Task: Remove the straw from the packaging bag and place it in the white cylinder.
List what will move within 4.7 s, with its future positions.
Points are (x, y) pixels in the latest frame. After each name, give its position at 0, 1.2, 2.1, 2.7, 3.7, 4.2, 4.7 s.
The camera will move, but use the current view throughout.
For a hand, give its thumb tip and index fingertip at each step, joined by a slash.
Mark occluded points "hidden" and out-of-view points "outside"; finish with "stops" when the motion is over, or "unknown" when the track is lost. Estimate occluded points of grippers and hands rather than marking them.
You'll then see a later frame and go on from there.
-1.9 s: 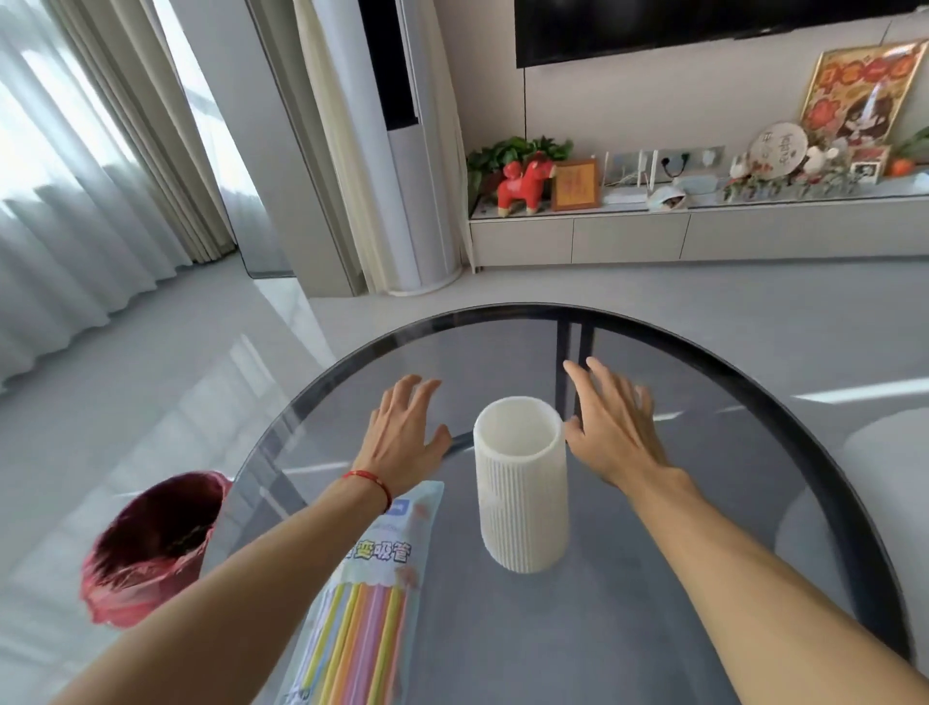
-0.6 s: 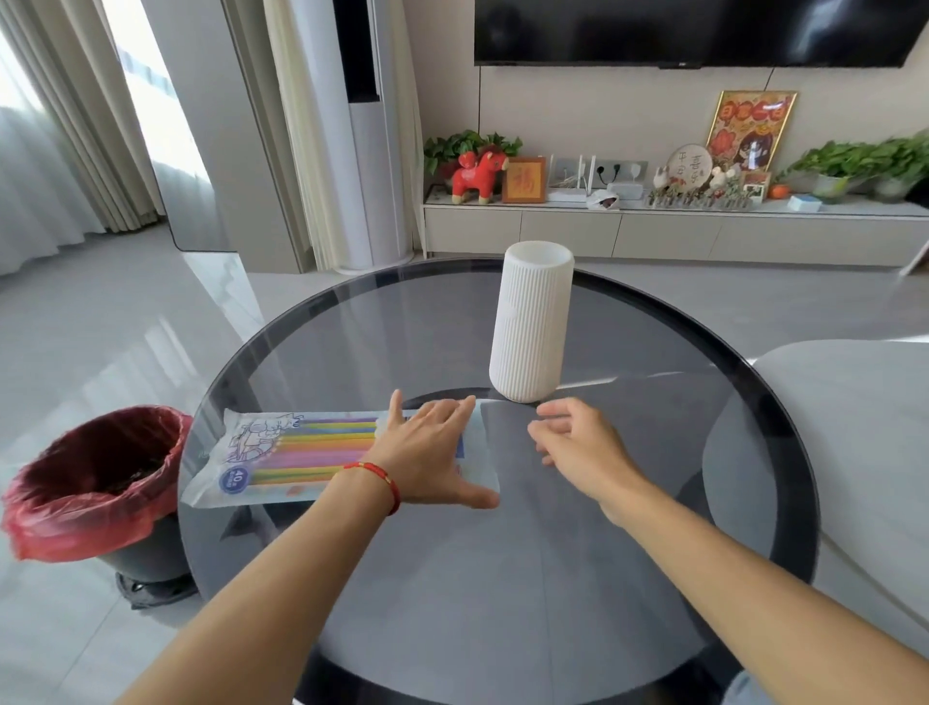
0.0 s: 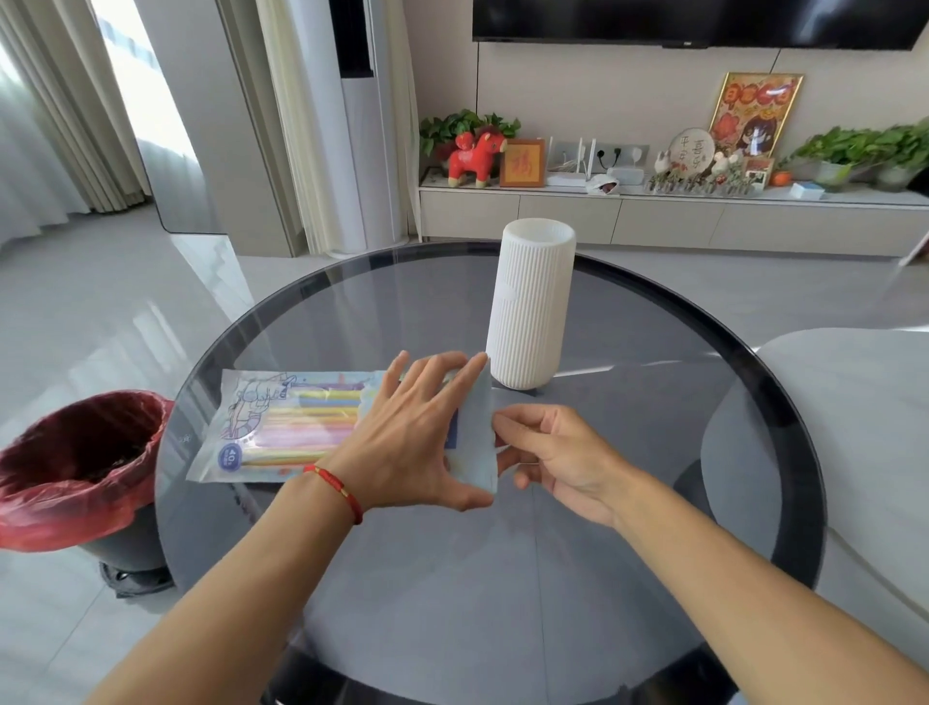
plastic straw bag: (341, 429) (349, 433) (355, 417) (371, 426) (337, 451) (328, 455) (313, 457)
bunch of mostly yellow and blue straws: hidden hidden hidden hidden hidden (490, 434) (509, 425)
left hand: (492, 497)/(482, 353) (506, 483)/(488, 393) (459, 418)/(444, 430) (493, 520)/(476, 406) (471, 488)/(471, 412) (468, 482)/(479, 396) (462, 480)/(470, 416)
right hand: (491, 420)/(475, 429) (492, 436)/(490, 446) (483, 442)/(509, 450) (494, 440)/(472, 420) (458, 453)/(450, 447) (499, 422)/(501, 414) (536, 408)/(537, 405)

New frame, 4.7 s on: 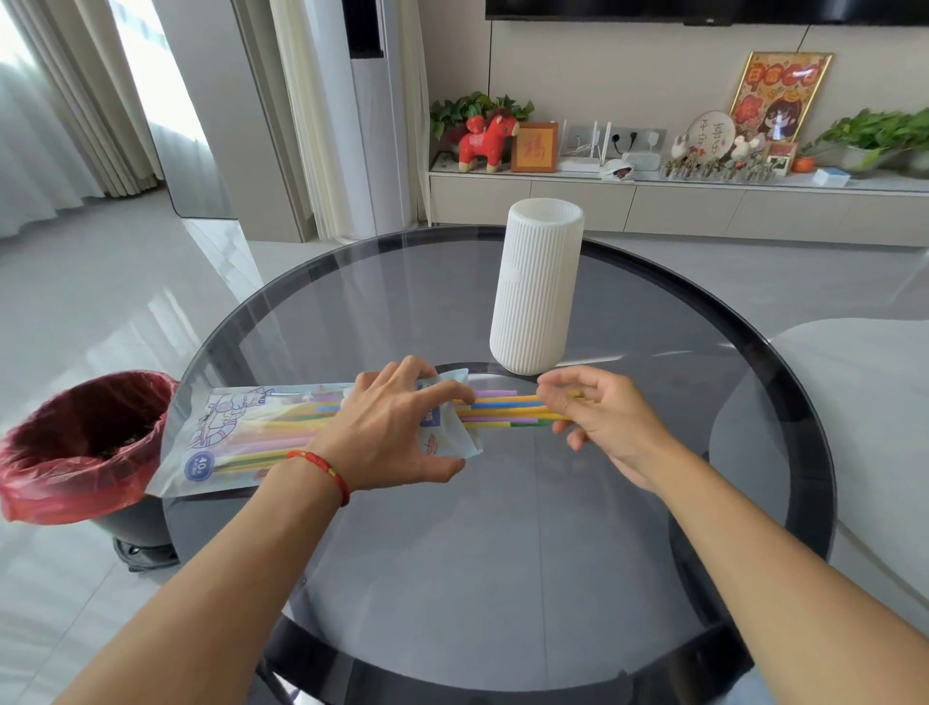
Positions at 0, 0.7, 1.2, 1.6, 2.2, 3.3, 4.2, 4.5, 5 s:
plastic straw bag: (312, 435) (306, 451) (315, 449) (315, 449) (315, 449) (281, 435) (317, 430) stops
bunch of mostly yellow and blue straws: (511, 408) (614, 400) (666, 393) (608, 315) (591, 351) (573, 206) (558, 194) stops
left hand: (462, 461)/(472, 398) (468, 482)/(475, 381) (685, 424)/(661, 370) (671, 344)/(632, 386) (620, 448)/(577, 464) (492, 441)/(459, 350) (470, 487)/(476, 368) (466, 480)/(468, 365) (464, 481)/(464, 367)
right hand: (539, 391)/(541, 388) (744, 388)/(739, 388) (817, 372)/(801, 371) (689, 315)/(668, 272) (565, 301)/(587, 365) (553, 119)/(556, 144) (506, 430)/(500, 410) (549, 443)/(531, 421) (543, 417)/(563, 430)

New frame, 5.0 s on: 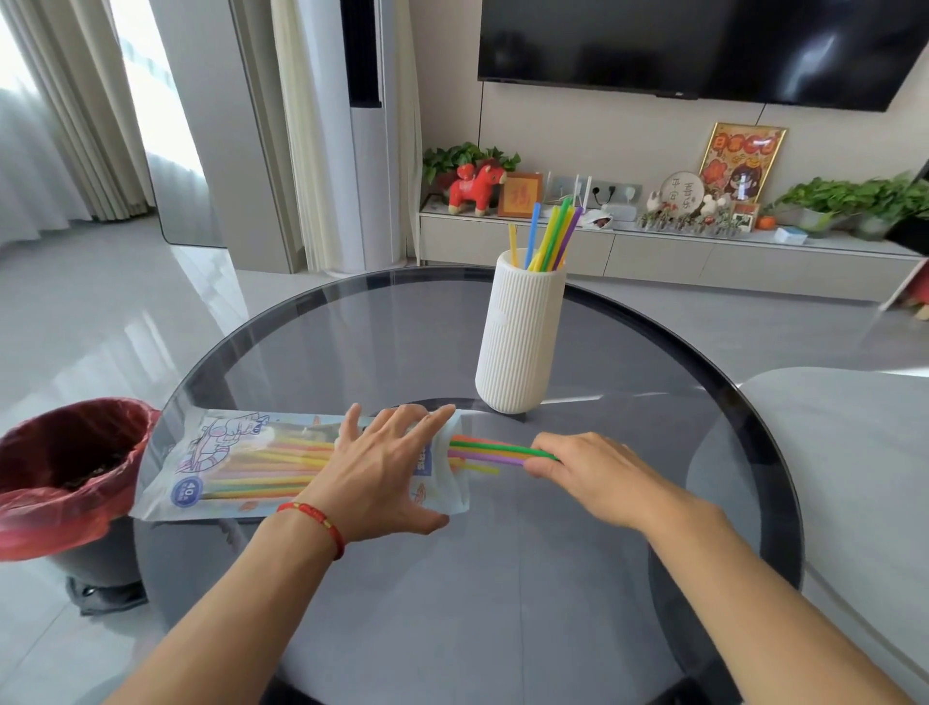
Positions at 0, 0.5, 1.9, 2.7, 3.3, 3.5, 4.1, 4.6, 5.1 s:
bunch of mostly yellow and blue straws: (543, 247) (543, 247) (543, 247) (543, 247) (543, 247) (518, 217) (515, 247) (522, 243) (522, 243)
bunch of green, purple and orange straws: (493, 455) (617, 438) (543, 386) (570, 399) (668, 276) (734, 210) (604, 196) (557, 243) (557, 243)
left hand: (448, 518)/(451, 404) (447, 536)/(437, 405) (547, 440)/(541, 402) (493, 444)/(501, 386) (600, 236)/(539, 182) (536, 232)/(525, 201) (551, 206)/(516, 189) (482, 317)/(454, 283) (452, 543)/(438, 397)
right hand: (526, 456)/(545, 468) (691, 478)/(703, 507) (506, 331)/(502, 341) (533, 355)/(549, 422) (620, 239)/(645, 280) (712, 155)/(706, 210) (564, 198)/(555, 222) (553, 199)/(591, 167) (450, 485)/(457, 446)

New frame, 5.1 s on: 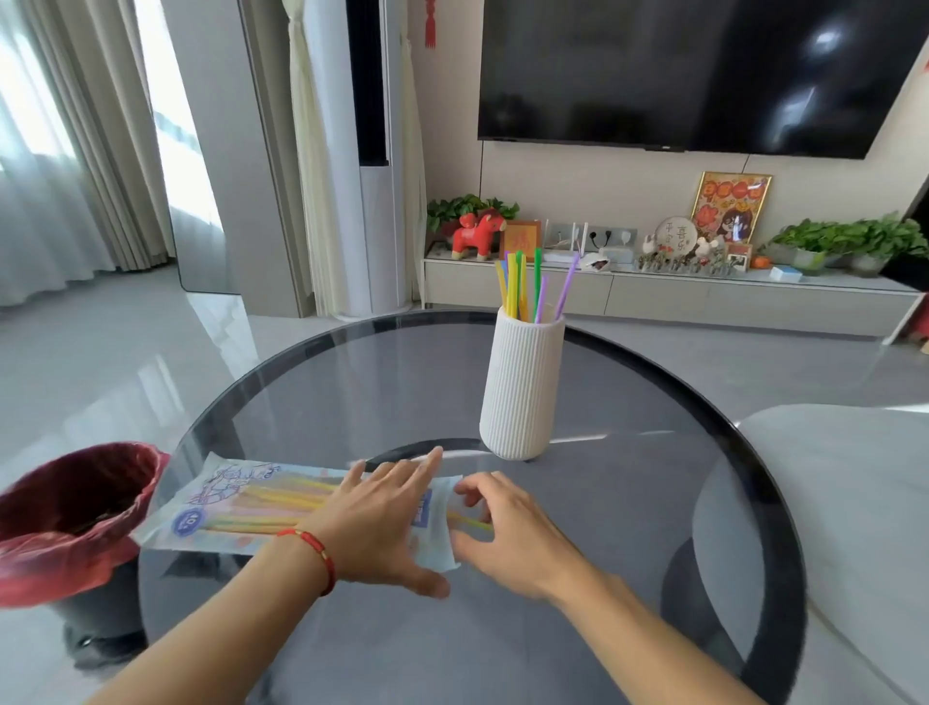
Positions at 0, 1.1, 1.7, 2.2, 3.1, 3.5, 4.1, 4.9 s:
plastic straw bag: (298, 509) (316, 510) (308, 512) (295, 516) (304, 516) (301, 522) (309, 529) (309, 529)
bunch of orange and yellow straws: hidden hidden (485, 504) (488, 506) (494, 511) (551, 520) (600, 526) (672, 482)
left hand: (448, 589)/(436, 441) (462, 563)/(457, 449) (452, 560)/(456, 465) (442, 558)/(446, 475) (455, 569)/(457, 474) (459, 569)/(453, 466) (550, 585)/(522, 443) (653, 480)/(633, 495)
right hand: (447, 529)/(454, 490) (452, 515)/(444, 520) (494, 508)/(500, 501) (522, 502)/(517, 499) (535, 508)/(531, 502) (628, 525)/(620, 514) (681, 533)/(675, 524) (857, 483)/(762, 475)

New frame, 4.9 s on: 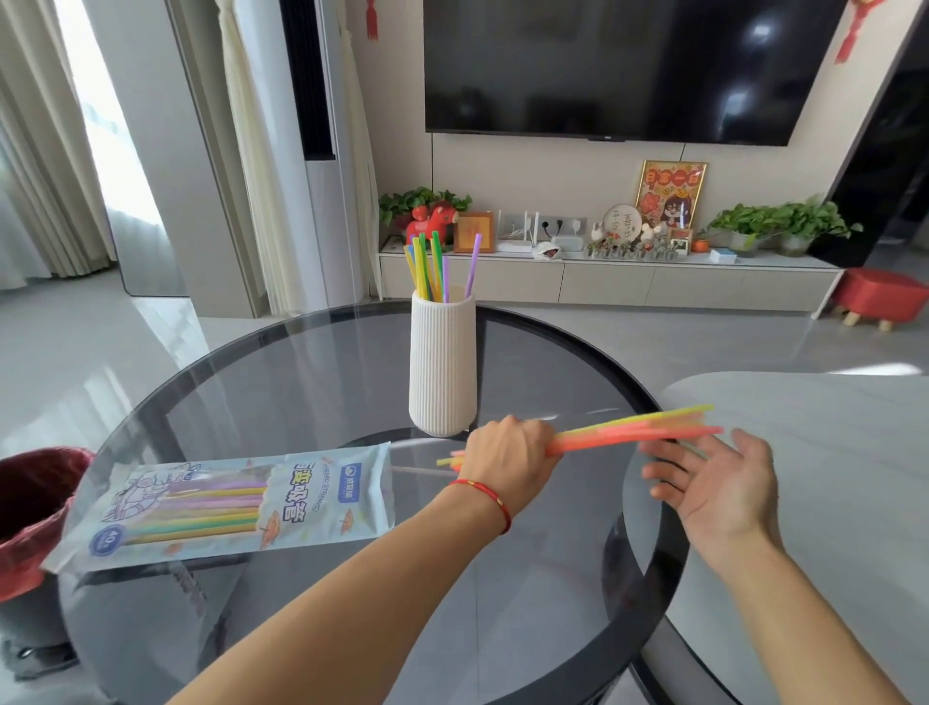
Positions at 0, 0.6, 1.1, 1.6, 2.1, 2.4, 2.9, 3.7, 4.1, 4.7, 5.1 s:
plastic straw bag: (232, 506) (232, 506) (232, 506) (232, 506) (232, 506) (232, 506) (232, 506) (232, 506) (221, 503) (245, 497) (270, 471)
bunch of orange and yellow straws: (578, 439) (593, 382) (475, 392) (597, 239) (505, 195) (476, 233) (448, 270) stops
left hand: (556, 437)/(538, 452) (560, 407)/(541, 436) (492, 456)/(466, 472) (454, 331)/(406, 292) (471, 301)/(438, 276) (463, 313)/(398, 253) (434, 324)/(373, 250) (384, 408)/(363, 367) (363, 552)/(363, 426) (388, 544)/(395, 420) (378, 536)/(413, 420)
right hand: (723, 425)/(651, 426) (568, 349)/(546, 365) (421, 361)/(428, 378) (628, 155)/(611, 216) (498, 134)/(493, 181) (448, 183)/(480, 158) (429, 203)/(432, 152) (427, 216)/(429, 188) (465, 485)/(470, 472) (405, 492)/(408, 473) (391, 495)/(382, 490)

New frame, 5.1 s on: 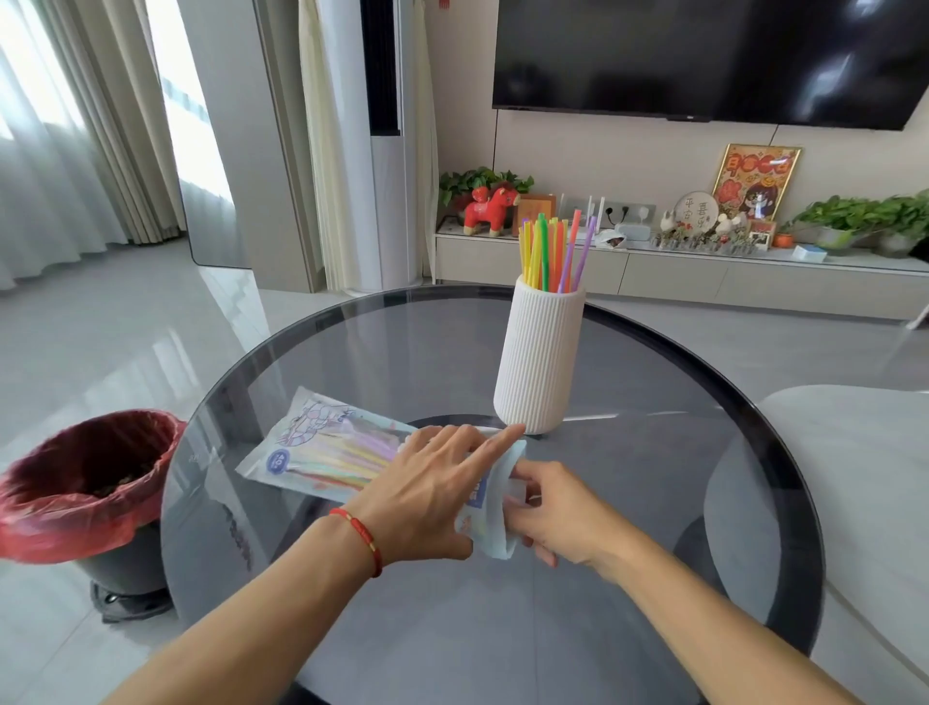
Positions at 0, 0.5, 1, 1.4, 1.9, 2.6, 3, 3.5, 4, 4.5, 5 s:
plastic straw bag: (377, 465) (364, 465) (352, 468) (330, 466) (393, 473) (393, 473) (393, 473) (352, 489) (319, 487) (309, 485) (319, 486)
bunch of yellow, purple and pink straws: hidden (506, 483) (507, 475) (525, 470) (584, 484) (626, 436) (647, 444) (779, 395) (676, 315) (625, 403) (654, 353)
left hand: (471, 539)/(516, 420) (466, 520)/(488, 405) (459, 515)/(475, 404) (441, 511)/(464, 428) (549, 514)/(546, 426) (595, 446)/(585, 445) (593, 484)/(582, 468) (535, 519)/(531, 439) (525, 514)/(518, 445) (527, 505)/(519, 438) (556, 410)/(517, 336)
right hand: (487, 497)/(477, 491) (488, 491)/(487, 470) (514, 481)/(513, 455) (591, 470)/(585, 465) (656, 480)/(644, 471) (632, 480)/(617, 453) (620, 430)/(591, 432) (741, 378)/(727, 386) (638, 305)/(629, 341) (597, 341)/(591, 379) (636, 297)/(616, 346)

